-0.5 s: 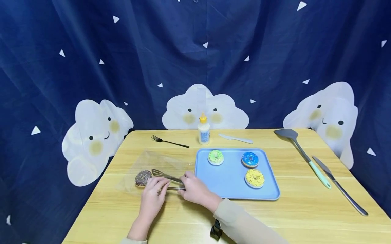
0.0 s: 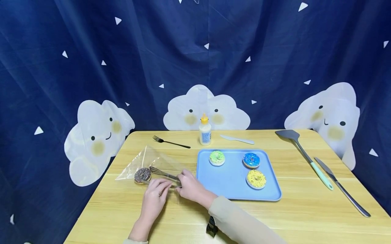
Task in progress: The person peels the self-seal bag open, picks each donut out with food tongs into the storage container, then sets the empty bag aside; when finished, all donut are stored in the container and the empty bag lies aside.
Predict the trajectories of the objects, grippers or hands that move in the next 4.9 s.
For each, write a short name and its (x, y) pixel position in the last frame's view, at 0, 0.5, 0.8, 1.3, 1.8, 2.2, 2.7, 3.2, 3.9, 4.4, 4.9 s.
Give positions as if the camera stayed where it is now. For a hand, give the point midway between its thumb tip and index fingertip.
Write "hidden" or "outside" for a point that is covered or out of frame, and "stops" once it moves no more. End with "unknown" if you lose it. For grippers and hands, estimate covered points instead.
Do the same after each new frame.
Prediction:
metal food tongs: (165, 177) (163, 176) (163, 175) (166, 175) (175, 175) (185, 177) (205, 185) (237, 187) (247, 192) (263, 186) (300, 174)
chocolate sprinkled donut: (142, 176) (142, 176) (142, 176) (145, 173) (154, 170) (163, 171) (179, 175) (210, 174) (219, 179) stops
clear self-seal plastic bag: (153, 169) (152, 168) (152, 168) (156, 170) (157, 171) (159, 171) (158, 172) (157, 173) (155, 174) (152, 176) (148, 177)
left hand: (169, 186) (168, 185) (167, 185) (168, 185) (167, 185) (168, 184) (168, 184) (168, 183) (155, 179) (167, 179) (172, 179)
right hand: (175, 185) (173, 184) (173, 184) (176, 182) (185, 180) (195, 183) (216, 191) (248, 196) (259, 202) (275, 197) (310, 188)

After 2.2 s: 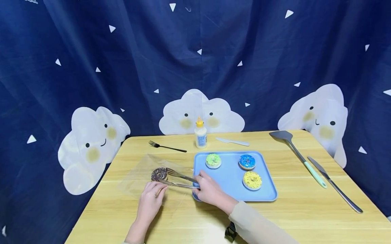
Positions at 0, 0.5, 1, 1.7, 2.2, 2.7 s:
metal food tongs: (181, 180) (202, 187) (234, 189) (243, 193) (259, 187) (294, 173)
chocolate sprinkled donut: (159, 175) (175, 179) (206, 176) (216, 181) stops
clear self-seal plastic bag: (155, 176) (154, 176) (154, 177) (152, 179) (149, 181) (145, 182)
left hand: (165, 188) (165, 188) (165, 188) (152, 184) (164, 183) (169, 183)
right hand: (192, 186) (213, 194) (245, 197) (255, 202) (271, 197) (304, 187)

